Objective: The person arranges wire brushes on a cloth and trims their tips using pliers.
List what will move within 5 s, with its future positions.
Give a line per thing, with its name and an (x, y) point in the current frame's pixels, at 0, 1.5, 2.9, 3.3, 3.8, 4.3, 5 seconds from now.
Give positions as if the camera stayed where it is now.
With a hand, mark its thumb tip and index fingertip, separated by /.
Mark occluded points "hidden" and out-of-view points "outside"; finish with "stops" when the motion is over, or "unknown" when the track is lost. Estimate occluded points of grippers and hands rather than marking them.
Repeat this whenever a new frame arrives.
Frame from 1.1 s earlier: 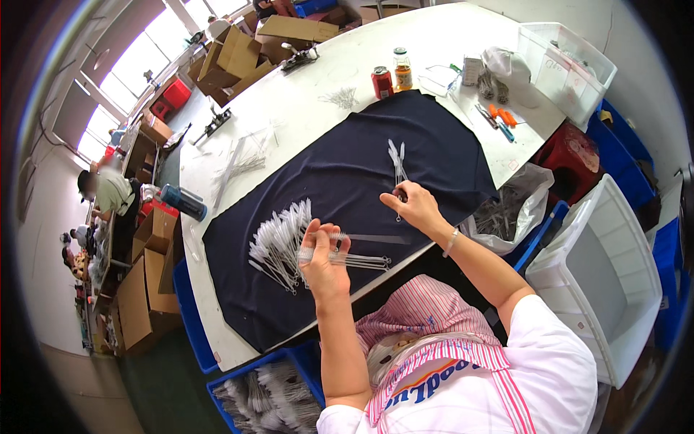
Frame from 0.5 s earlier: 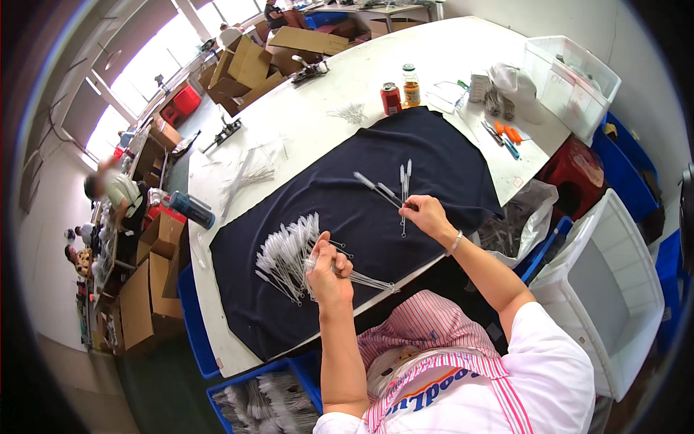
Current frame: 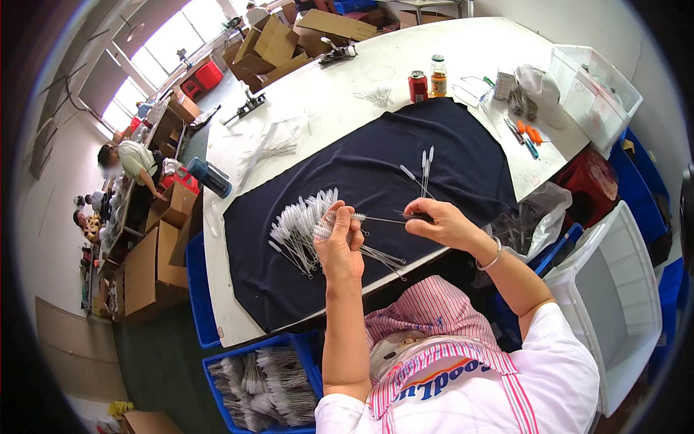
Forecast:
small black cutting pliers: (419, 217) hidden (394, 219) (392, 221) (428, 189) (432, 204) (405, 212)
white-bristled wire brush: (420, 184) (420, 184) (382, 222) (383, 222) (386, 211) hidden hidden
white-bristled wire brush: (424, 188) (424, 188) (424, 188) (424, 188) (424, 188) (418, 207) (384, 220)
left hand: (343, 207)/(341, 202) (362, 220)/(352, 206) (351, 214)/(347, 209) (353, 217)/(348, 211) (340, 220)/(340, 214) (348, 217)/(346, 212) (357, 208)/(353, 210)
right hand: (408, 227)/(407, 222) (398, 217)/(404, 216) (396, 226)/(402, 215) (393, 225)/(400, 220) (419, 193)/(434, 192) (421, 213)/(424, 218) (404, 224)/(410, 208)

